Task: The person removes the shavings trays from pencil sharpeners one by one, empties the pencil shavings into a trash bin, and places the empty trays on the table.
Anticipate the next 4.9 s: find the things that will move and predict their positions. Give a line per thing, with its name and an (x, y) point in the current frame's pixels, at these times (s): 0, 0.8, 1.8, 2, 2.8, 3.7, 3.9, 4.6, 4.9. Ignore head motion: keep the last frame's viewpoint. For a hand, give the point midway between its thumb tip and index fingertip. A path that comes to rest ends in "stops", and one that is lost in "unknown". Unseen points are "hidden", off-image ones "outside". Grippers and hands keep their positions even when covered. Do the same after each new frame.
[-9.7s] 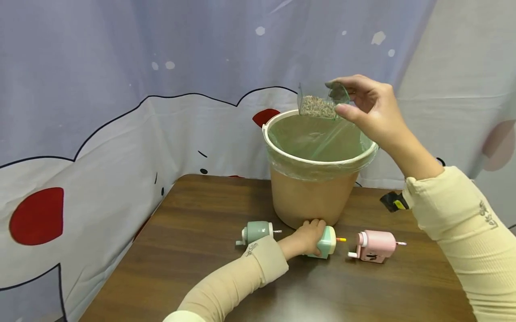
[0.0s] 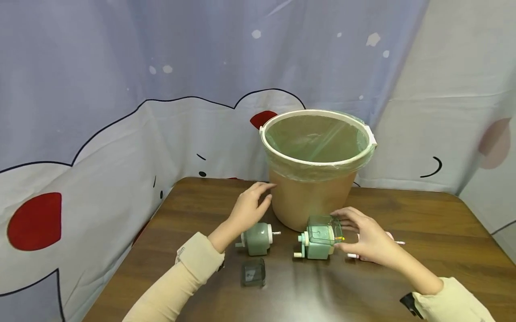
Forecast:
pink pencil sharpener: (382, 244) (382, 244) (382, 244) (382, 244) (379, 245) (379, 236) (375, 226) (348, 225) (318, 237)
clear pinkish shavings tray: hidden hidden hidden hidden hidden hidden hidden (366, 230) (339, 237)

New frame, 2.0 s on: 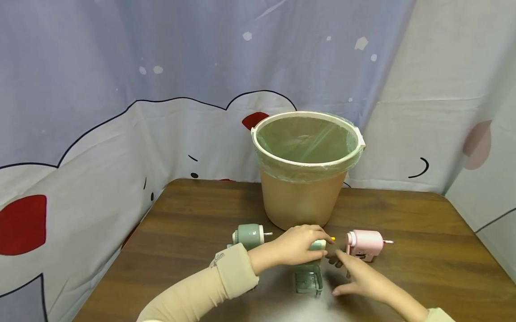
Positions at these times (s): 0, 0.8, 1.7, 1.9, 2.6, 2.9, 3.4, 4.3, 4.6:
pink pencil sharpener: (365, 244) (368, 244) (367, 235) (364, 226) (336, 225) (307, 237) (286, 255) (287, 269) (289, 266)
clear pinkish shavings tray: hidden hidden hidden hidden (355, 229) (328, 237) (307, 256) (309, 271) (311, 270)
left hand: (326, 245) (367, 234) (361, 234) (359, 223) (334, 221) (307, 232) (286, 250) (287, 266) (290, 265)
right hand: (327, 269) (402, 248) (392, 245) (387, 239) (354, 234) (333, 235) (303, 254) (299, 267) (301, 265)

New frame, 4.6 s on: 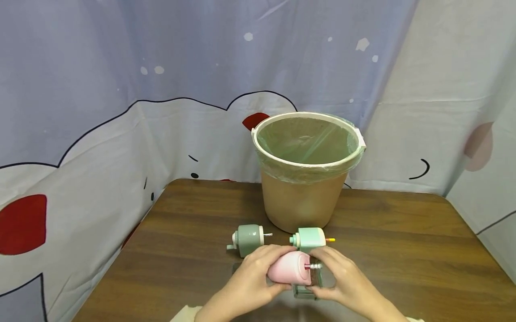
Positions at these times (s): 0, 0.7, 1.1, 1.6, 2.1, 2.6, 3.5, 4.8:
pink pencil sharpener: (289, 267) (289, 269) (287, 266) (286, 268) (279, 262) (275, 255) (323, 262) (368, 248)
clear pinkish shavings tray: (311, 271) (311, 271) (312, 270) (313, 271) (310, 264) (319, 254) (358, 226) (360, 217)
left hand: (290, 267) (290, 267) (289, 266) (287, 267) (280, 261) (277, 253) (321, 259) (371, 246)
right hand: (301, 266) (302, 265) (303, 265) (305, 266) (313, 262) (324, 251) (367, 223) (373, 216)

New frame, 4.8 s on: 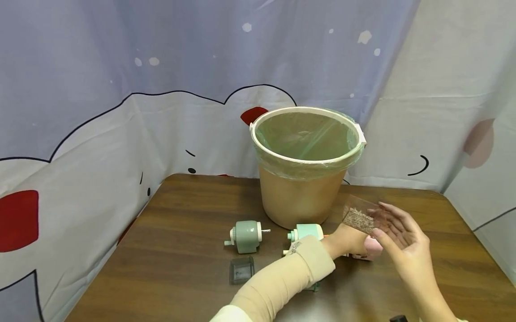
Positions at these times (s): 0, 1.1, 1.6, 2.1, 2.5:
clear pinkish shavings tray: (360, 216) (359, 208) (349, 197) (336, 181) (334, 165)
left hand: (369, 243) (373, 227) (359, 206) (302, 195) (259, 176)
right hand: (373, 214) (371, 208) (362, 195) (346, 179) (344, 166)

